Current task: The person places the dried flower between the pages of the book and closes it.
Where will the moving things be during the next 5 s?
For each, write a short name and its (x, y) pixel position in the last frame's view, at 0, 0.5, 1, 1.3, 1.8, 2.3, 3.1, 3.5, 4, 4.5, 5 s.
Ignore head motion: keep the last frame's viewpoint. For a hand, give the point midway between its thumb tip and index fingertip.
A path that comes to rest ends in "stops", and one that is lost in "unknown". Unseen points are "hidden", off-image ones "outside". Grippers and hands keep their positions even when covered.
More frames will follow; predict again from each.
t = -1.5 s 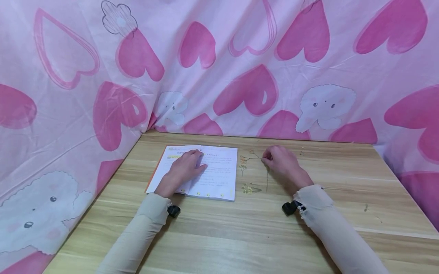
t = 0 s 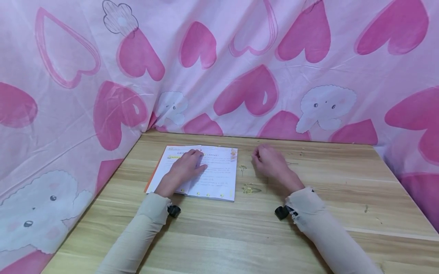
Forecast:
orange dried flower sprig: (237, 155) (225, 157) (217, 161) (215, 164) (215, 164) (215, 162) (215, 162) (215, 162) (219, 157) hidden hidden
left hand: (204, 161) (206, 163) (209, 165) (209, 165) (209, 165) (208, 165) (230, 184) (235, 180) (232, 171) (220, 160) (216, 154)
right hand: (255, 157) (243, 162) (234, 165) (231, 167) (232, 163) (236, 159) (235, 160) (235, 160) (238, 154) (233, 159) (232, 160)

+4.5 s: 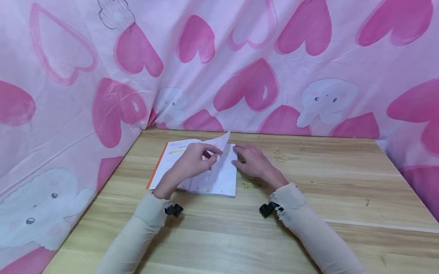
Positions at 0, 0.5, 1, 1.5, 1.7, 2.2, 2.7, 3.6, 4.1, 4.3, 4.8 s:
left hand: (220, 156) (216, 150) (198, 140) (183, 136) (176, 136) (166, 145) (168, 154) (197, 155) stops
right hand: (233, 155) (232, 156) (232, 156) (232, 157) (232, 157) (232, 157) (232, 157) (233, 157) (238, 154) (246, 152) (274, 151)

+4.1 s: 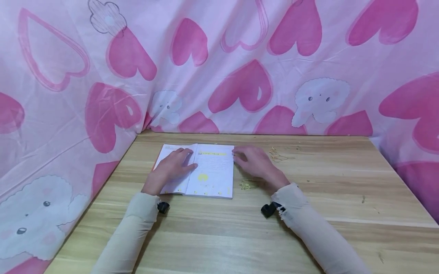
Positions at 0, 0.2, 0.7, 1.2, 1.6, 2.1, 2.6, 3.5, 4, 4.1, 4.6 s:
branching tan dried flower sprig: (276, 155) (276, 155) (276, 155) (276, 155) (277, 155) (275, 151) (261, 148) (235, 146) (221, 149) (218, 152) (212, 159)
right hand: (234, 156) (242, 153) (270, 152) (289, 158) (292, 160) (291, 158) (279, 153) (252, 154) (237, 159) (235, 160) (227, 163)

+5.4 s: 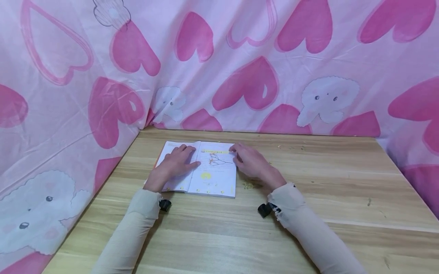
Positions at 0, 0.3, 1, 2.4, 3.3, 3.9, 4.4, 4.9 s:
left hand: (197, 156) (197, 156) (202, 157) (231, 171) (205, 148) (185, 141) (170, 145) (164, 156)

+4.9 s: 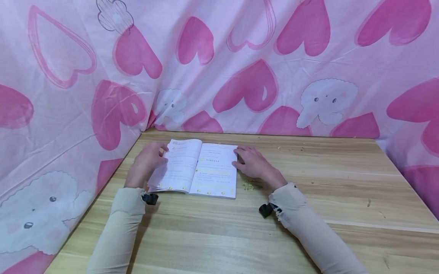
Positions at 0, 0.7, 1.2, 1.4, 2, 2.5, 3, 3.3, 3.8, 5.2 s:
small yellow dried flower: hidden hidden hidden hidden (242, 165) (242, 165) (242, 165) (243, 165) (244, 166) (220, 159)
left hand: (165, 157) (166, 159) (183, 159) (184, 159) (195, 155) stops
right hand: (234, 157) (234, 157) (234, 157) (234, 157) (243, 157) (251, 167) (248, 171) (253, 170) (256, 172) (230, 166)

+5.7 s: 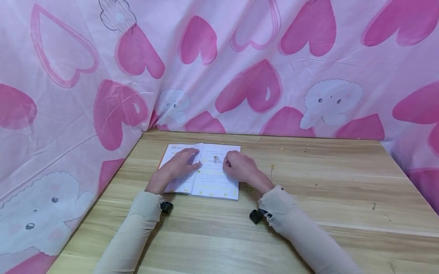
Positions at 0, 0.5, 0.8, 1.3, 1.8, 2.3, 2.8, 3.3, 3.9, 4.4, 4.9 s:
left hand: (199, 158) (199, 158) (199, 158) (199, 159) (204, 159) (234, 184) (238, 187) (237, 184) (224, 171) (218, 156) (212, 148)
right hand: (227, 166) (226, 165) (233, 159) (233, 159) (234, 159) (233, 159) (233, 159) (234, 154) (237, 154) (235, 158) (235, 158)

